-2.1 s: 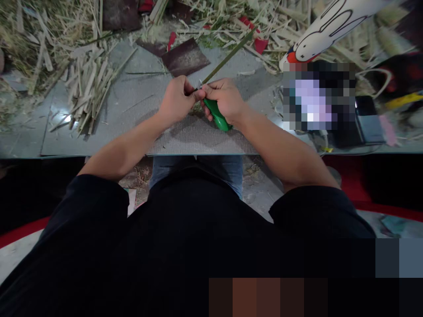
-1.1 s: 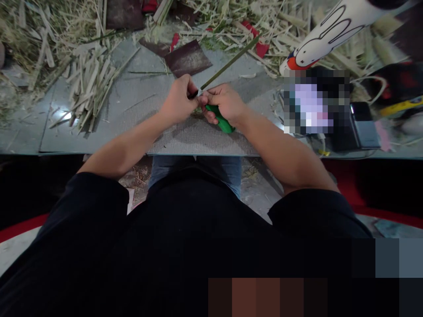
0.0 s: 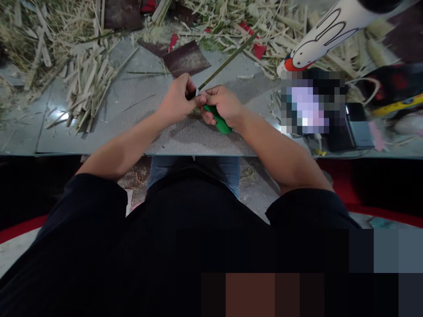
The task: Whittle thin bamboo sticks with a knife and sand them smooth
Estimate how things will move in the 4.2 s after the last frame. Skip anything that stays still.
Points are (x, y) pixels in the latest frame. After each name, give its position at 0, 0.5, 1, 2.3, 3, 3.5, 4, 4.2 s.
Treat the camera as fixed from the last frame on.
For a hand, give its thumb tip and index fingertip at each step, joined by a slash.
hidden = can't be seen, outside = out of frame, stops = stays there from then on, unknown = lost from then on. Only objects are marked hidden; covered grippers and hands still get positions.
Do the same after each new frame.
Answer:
left hand: (214, 93)/(191, 93) (216, 87)/(186, 92) (214, 95)/(193, 94) (203, 102)/(190, 94) (205, 101)/(192, 94) (205, 100)/(190, 93) (217, 90)/(192, 93) (218, 98)/(193, 93)
right hand: (190, 87)/(203, 104) (194, 85)/(204, 100) (191, 85)/(203, 107) (192, 85)/(204, 106) (193, 85)/(204, 106) (193, 82)/(203, 106) (195, 78)/(205, 102) (191, 87)/(205, 107)

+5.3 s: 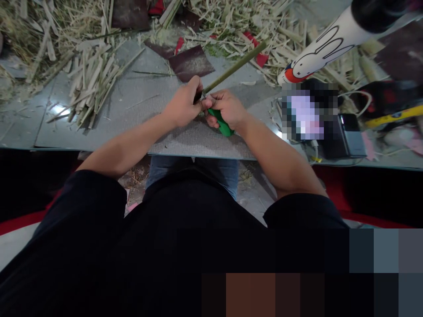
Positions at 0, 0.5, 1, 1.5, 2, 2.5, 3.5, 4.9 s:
left hand: (221, 101)/(198, 98) (222, 92)/(192, 94) (220, 99)/(201, 99) (215, 94)/(198, 96) (215, 105)/(197, 95) (218, 98)/(199, 99) (218, 103)/(203, 104) (204, 109)/(198, 97)
right hand: (198, 89)/(209, 108) (202, 80)/(210, 105) (198, 86)/(207, 111) (203, 80)/(210, 106) (197, 86)/(209, 110) (201, 86)/(210, 108) (202, 88)/(208, 112) (201, 92)/(211, 114)

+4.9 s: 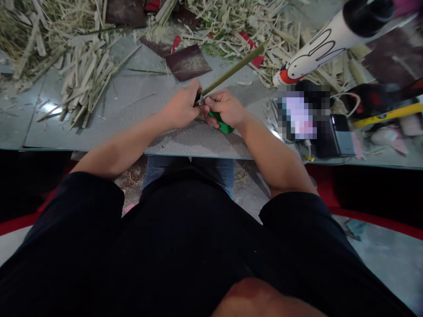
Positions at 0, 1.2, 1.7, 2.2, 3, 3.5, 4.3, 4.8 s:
thin green bamboo stick: (230, 73) (228, 76) (229, 73) (227, 69) (235, 61) (237, 62) (237, 73) (231, 69)
green-handled knife: (215, 115) (215, 116) (215, 116) (215, 112) (231, 99) (214, 115) (215, 118) (212, 114)
left hand: (201, 109)/(195, 97) (201, 107)/(194, 98) (213, 106)/(197, 100) (206, 97)/(193, 97) (211, 106)/(201, 100) (207, 104)/(197, 96) (211, 105)/(194, 99) (206, 100)/(190, 94)
right hand: (198, 92)/(208, 114) (196, 87)/(206, 111) (196, 89)/(207, 112) (203, 82)/(208, 107) (220, 68)/(232, 78) (197, 88)/(208, 111) (193, 89)/(206, 110) (199, 80)/(206, 103)

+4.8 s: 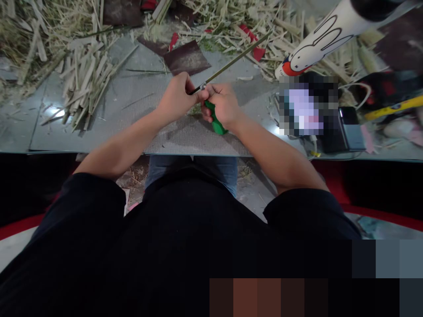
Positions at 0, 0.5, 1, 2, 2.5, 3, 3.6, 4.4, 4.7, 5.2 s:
thin green bamboo stick: (230, 64) (230, 67) (230, 67) (225, 71) (220, 68) (231, 56) (226, 68) (225, 67) (227, 55) (229, 66)
green-handled knife: (211, 111) (212, 113) (213, 115) (211, 111) (220, 100) (214, 112) stops
left hand: (206, 97)/(189, 92) (209, 98)/(189, 94) (213, 100)/(192, 96) (207, 95)/(184, 92) (202, 97)/(184, 89) (222, 99)/(194, 93) (203, 100)/(186, 91) (208, 95)/(185, 92) (216, 90)/(189, 91) (212, 95)/(189, 93)
right hand: (197, 77)/(206, 100) (192, 85)/(206, 105) (192, 88)/(206, 106) (192, 86)/(203, 100) (217, 60)/(212, 91) (196, 82)/(206, 105) (193, 78)/(204, 101) (192, 80)/(203, 101) (192, 84)/(204, 102) (191, 87)/(205, 105)

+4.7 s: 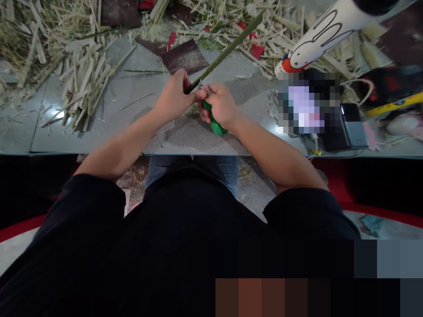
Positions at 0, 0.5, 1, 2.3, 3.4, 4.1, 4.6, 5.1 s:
thin green bamboo stick: (225, 54) (227, 64) (226, 64) (225, 63) (227, 60) (228, 58) (230, 62) (231, 55)
right hand: (190, 84)/(202, 101) (189, 87)/(203, 104) (189, 88)/(204, 103) (194, 76)/(203, 101) (191, 82)/(202, 100) (196, 73)/(204, 102) (190, 82)/(204, 105) (191, 82)/(204, 106)

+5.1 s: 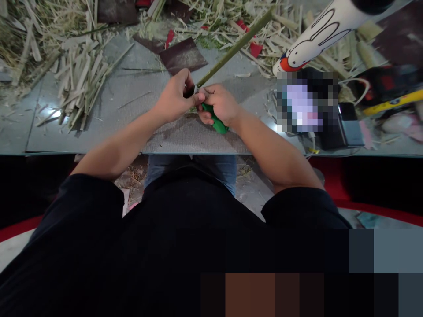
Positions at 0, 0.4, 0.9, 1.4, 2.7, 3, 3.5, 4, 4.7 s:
thin green bamboo stick: (231, 54) (228, 60) (229, 57) (225, 62) (230, 61) (229, 61) (224, 57) (229, 59) (230, 56)
left hand: (213, 91)/(189, 91) (210, 95)/(185, 91) (209, 95)/(189, 92) (204, 95)/(185, 90) (215, 100)/(187, 92) (214, 96)/(185, 92) (212, 92)/(180, 89) (211, 98)/(189, 93) (216, 95)/(190, 91)

